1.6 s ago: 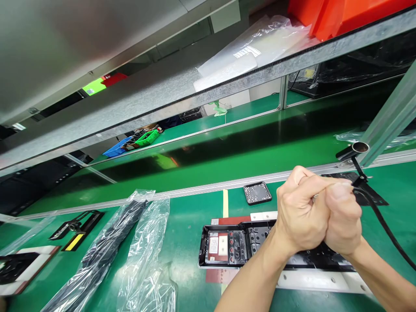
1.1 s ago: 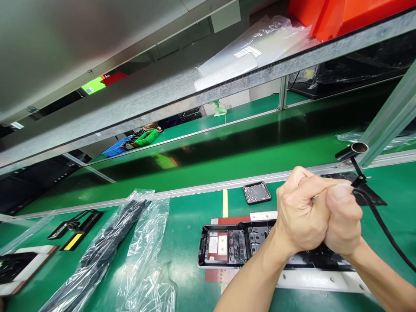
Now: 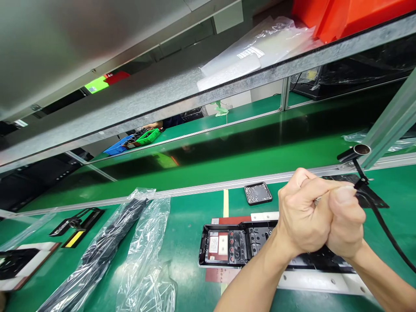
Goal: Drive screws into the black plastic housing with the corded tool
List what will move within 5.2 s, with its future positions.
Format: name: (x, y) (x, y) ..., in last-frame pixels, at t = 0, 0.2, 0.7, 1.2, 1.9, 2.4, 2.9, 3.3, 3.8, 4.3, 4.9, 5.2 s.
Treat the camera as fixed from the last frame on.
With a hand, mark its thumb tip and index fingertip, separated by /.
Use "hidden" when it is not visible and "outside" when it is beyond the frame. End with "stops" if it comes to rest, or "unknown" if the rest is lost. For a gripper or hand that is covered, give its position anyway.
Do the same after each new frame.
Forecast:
yellow-handled corded tool: (335, 205) (334, 205) (315, 208) (307, 212) (310, 212) (318, 212) (319, 212) (317, 211) (309, 213) (305, 213) (311, 213) (315, 212)
left hand: (348, 192)/(360, 194) (342, 189)/(356, 193) (278, 187)/(274, 158) (267, 260)/(265, 243) stops
right hand: (325, 190)/(305, 208) (327, 189)/(302, 205) (322, 176)/(315, 207) (307, 182)/(322, 213) (321, 179)/(325, 213) (337, 178)/(329, 213) (340, 179)/(329, 214) (337, 179)/(328, 212) (317, 181)/(322, 213) (312, 183)/(319, 213) (327, 180)/(323, 215) (334, 178)/(326, 214)

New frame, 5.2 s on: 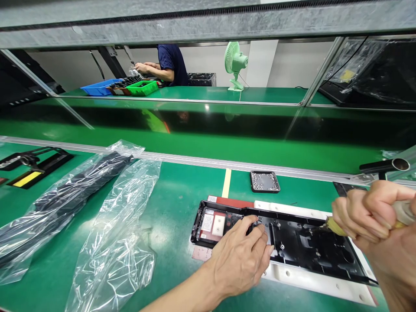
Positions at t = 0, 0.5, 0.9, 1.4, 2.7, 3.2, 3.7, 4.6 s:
yellow-handled corded tool: (365, 220) (365, 220) (365, 220) (370, 220) (411, 227) (376, 221) (371, 222) (369, 222)

